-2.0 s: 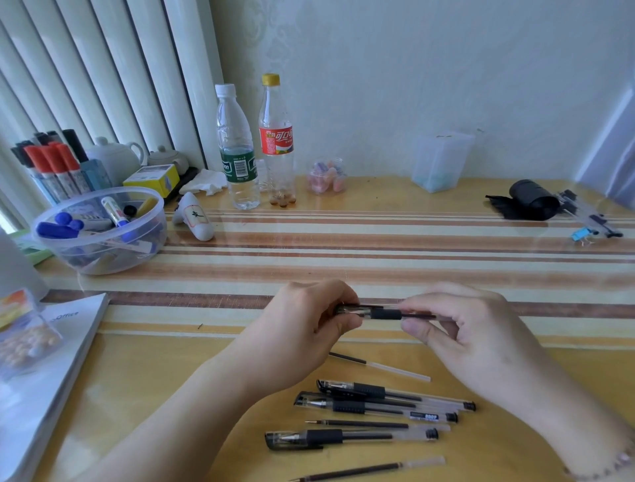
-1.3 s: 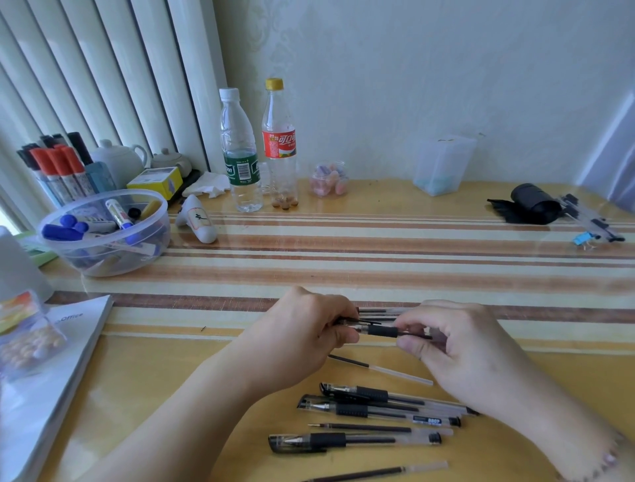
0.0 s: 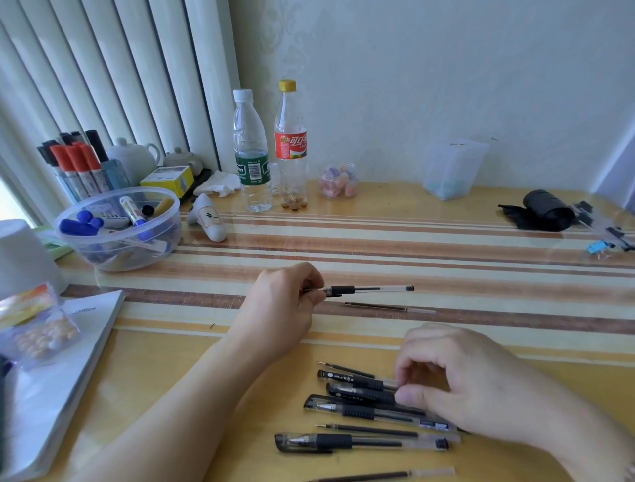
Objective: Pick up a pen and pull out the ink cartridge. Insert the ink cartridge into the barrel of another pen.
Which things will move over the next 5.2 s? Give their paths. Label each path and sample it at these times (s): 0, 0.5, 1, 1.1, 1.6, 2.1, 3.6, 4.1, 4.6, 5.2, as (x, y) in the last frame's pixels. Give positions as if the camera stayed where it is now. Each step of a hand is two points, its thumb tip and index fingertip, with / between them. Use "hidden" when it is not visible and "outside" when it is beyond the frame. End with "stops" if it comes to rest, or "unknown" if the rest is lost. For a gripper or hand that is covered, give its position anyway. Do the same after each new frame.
clear pen barrel with black grip: (363, 289) (377, 300) (433, 329) (440, 314) (417, 344) (405, 322) (447, 332) (506, 274) (445, 250) (432, 292)
black ink cartridge: (385, 307) (386, 288) (386, 267) (386, 267) (386, 267) (386, 267) (386, 267) (386, 267) (386, 267) (385, 289)
black ink cartridge: hidden hidden hidden hidden hidden hidden (387, 325) (389, 293) stops
clear pen cap with black clip: (317, 292) (332, 297) (343, 308) (324, 275) (357, 336) (335, 313) (297, 289) (306, 293) (319, 300) (323, 309)
silver pen tip cone: hidden hidden (391, 324) (400, 300) (382, 307) (362, 315) (305, 285) (315, 294) hidden hidden
left hand: (319, 286)/(322, 282) (334, 295)/(339, 293) (336, 306)/(353, 304) (316, 273)/(326, 277) (385, 329)/(372, 346) (365, 302)/(342, 334) (318, 281)/(316, 298) (326, 290)/(323, 292) (341, 293)/(333, 292) (352, 297)/(344, 299)
right hand: (391, 394)/(398, 381) (400, 333)/(397, 317) (420, 318)/(416, 337) (440, 308)/(433, 333) (411, 329)/(411, 367) (409, 315)/(400, 333) (418, 338)/(408, 330) (464, 275)/(460, 279) (420, 267)/(423, 260) (436, 301)/(422, 295)

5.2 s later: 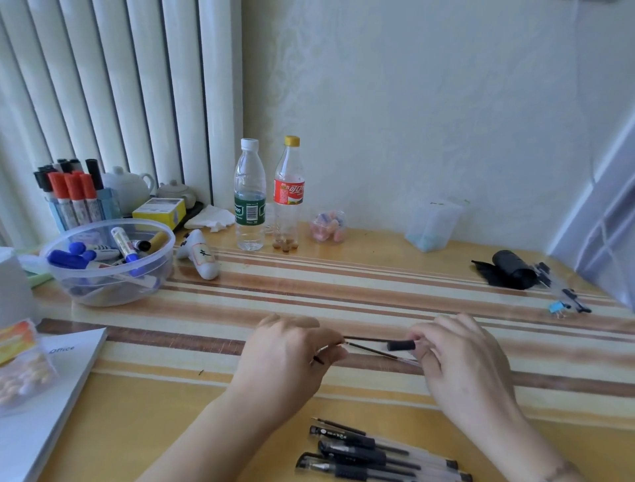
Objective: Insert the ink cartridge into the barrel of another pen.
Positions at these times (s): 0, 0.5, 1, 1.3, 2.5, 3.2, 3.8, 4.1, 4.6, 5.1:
clear pen barrel with black grip: (419, 346) (409, 362) (440, 345) (438, 344) (415, 366) (414, 370) (405, 380) (401, 382) stops
black ink cartridge: (373, 340) (354, 363) (352, 333) (352, 332) (363, 347) (360, 348) hidden hidden hidden hidden
clear pen cap with black clip: (317, 360) (321, 370) (307, 344) (306, 345) (305, 357) (314, 361) (325, 384) (322, 383) (318, 378) (317, 378)
silver pen tip cone: hidden hidden hidden hidden hidden (353, 346) (365, 372) (362, 371) (358, 368) (358, 368)
left hand: (347, 349)/(338, 350) (352, 361)/(345, 368) (325, 330)/(324, 343) (323, 330)/(321, 342) (346, 328)/(347, 322) (358, 346)/(355, 344) (369, 374)/(364, 371) (366, 370)/(363, 368) (361, 371)/(360, 364) (359, 368)/(356, 367)
right hand: (422, 356)/(410, 349) (402, 372)/(399, 370) (431, 346)/(420, 350) (429, 347)/(419, 347) (406, 364)/(394, 374) (405, 378)/(395, 363) (397, 372)/(386, 377) (390, 386)/(404, 394) (394, 387)/(396, 386) (394, 381)/(397, 392)

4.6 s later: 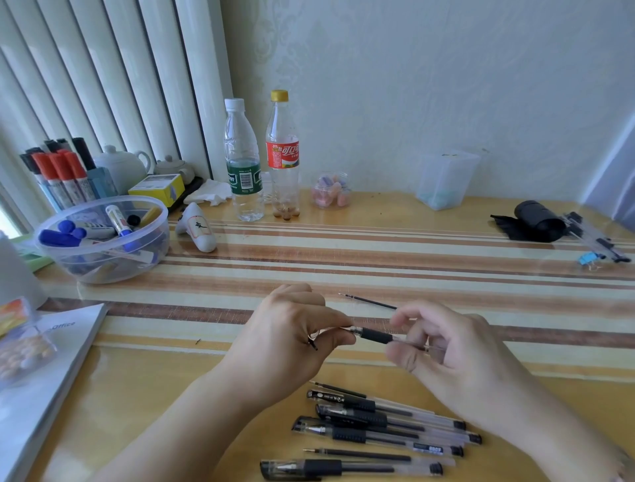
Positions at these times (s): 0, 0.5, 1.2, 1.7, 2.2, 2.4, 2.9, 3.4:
clear pen barrel with black grip: (399, 341) (397, 339) (422, 313) (405, 326) (405, 340) (390, 328) (398, 289) (382, 325)
clear pen cap with black clip: (312, 342) (311, 342) (324, 313) (334, 311) (355, 328) (343, 314) (359, 277) (335, 318)
silver pen tip cone: (354, 330) (354, 330) (373, 297) (356, 317) hidden hidden hidden hidden
left hand: (357, 333)/(357, 327) (355, 330)/(353, 330) (318, 299)/(340, 271) (341, 309)/(353, 277) (347, 320)/(381, 294) (365, 326)/(367, 278) (304, 290)/(303, 273) (311, 292)/(319, 276)
right hand: (388, 347)/(393, 346) (391, 341)/(397, 353) (408, 322)/(415, 319) (396, 336)/(402, 334) (398, 335)/(392, 354) (388, 330)/(382, 337) (388, 288)/(390, 290) (375, 326)/(367, 318)

